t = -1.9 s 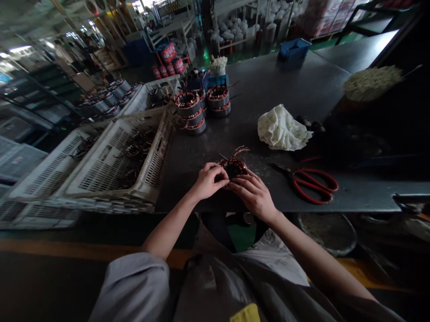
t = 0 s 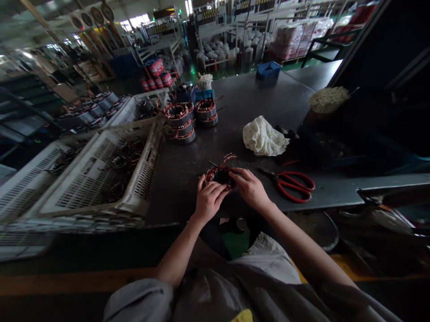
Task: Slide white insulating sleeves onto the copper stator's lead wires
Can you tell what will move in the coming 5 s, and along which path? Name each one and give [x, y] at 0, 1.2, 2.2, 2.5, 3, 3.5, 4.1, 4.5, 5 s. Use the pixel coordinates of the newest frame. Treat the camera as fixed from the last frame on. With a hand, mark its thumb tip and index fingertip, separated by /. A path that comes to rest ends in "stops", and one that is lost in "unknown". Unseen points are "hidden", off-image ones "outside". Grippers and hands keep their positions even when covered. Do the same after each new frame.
copper-wound stator: [220, 180] [220, 184] [206, 101] [203, 96] stops
crumpled white cloth: [264, 138] [264, 138] [264, 138] [264, 138] [264, 138] [265, 136] [272, 119] [298, 132] [298, 134]
left hand: [226, 190]/[229, 187] [224, 202]/[222, 195] [211, 103]/[206, 91] [221, 162]/[224, 154] [228, 163]/[219, 150] [262, 124]/[237, 126] [258, 110]/[258, 113] [297, 118]/[281, 118] [222, 131]/[219, 129]
right hand: [238, 180]/[227, 173] [254, 193]/[247, 187] [256, 189]/[250, 182] [257, 189]/[250, 182] [277, 181]/[272, 175] [290, 187]/[286, 181] [292, 186]/[289, 180] stops

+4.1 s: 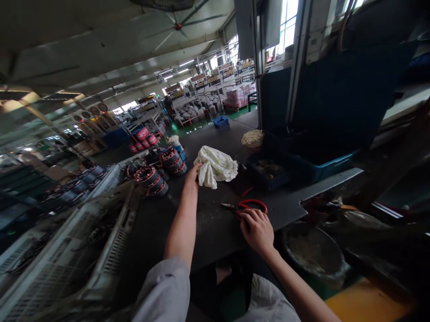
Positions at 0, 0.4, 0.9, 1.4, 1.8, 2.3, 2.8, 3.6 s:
crumpled white cloth: [216, 166] [241, 169] stops
red-handled scissors: [247, 207] [247, 207] [247, 207] [245, 212] [252, 215] [303, 215] [272, 193] [268, 184]
left hand: [203, 163]/[205, 164] [233, 161]/[226, 162] [181, 185]/[180, 183] [185, 234]/[186, 226] [259, 160]/[256, 164] [267, 162]/[264, 162] [262, 155]/[258, 156] [261, 157]/[259, 159]
right hand: [243, 220]/[239, 215] [244, 219]/[239, 214] [244, 219]/[240, 215] [251, 215]/[250, 211] [261, 223]/[261, 217] [291, 212]/[283, 210] [272, 178]/[255, 193] [267, 169]/[257, 187]

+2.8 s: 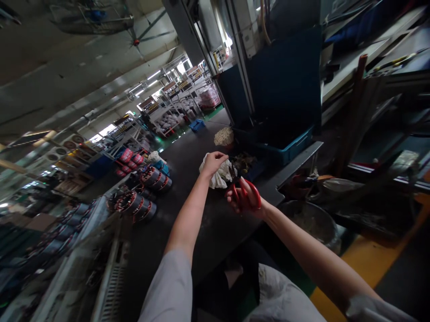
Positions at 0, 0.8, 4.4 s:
red-handled scissors: [245, 191] [240, 182] [218, 216]
left hand: [230, 156]/[227, 158] [229, 157]/[227, 160] [147, 302]/[147, 293]
right hand: [241, 177]/[229, 195] [235, 169]/[231, 188] [222, 235]/[218, 226]

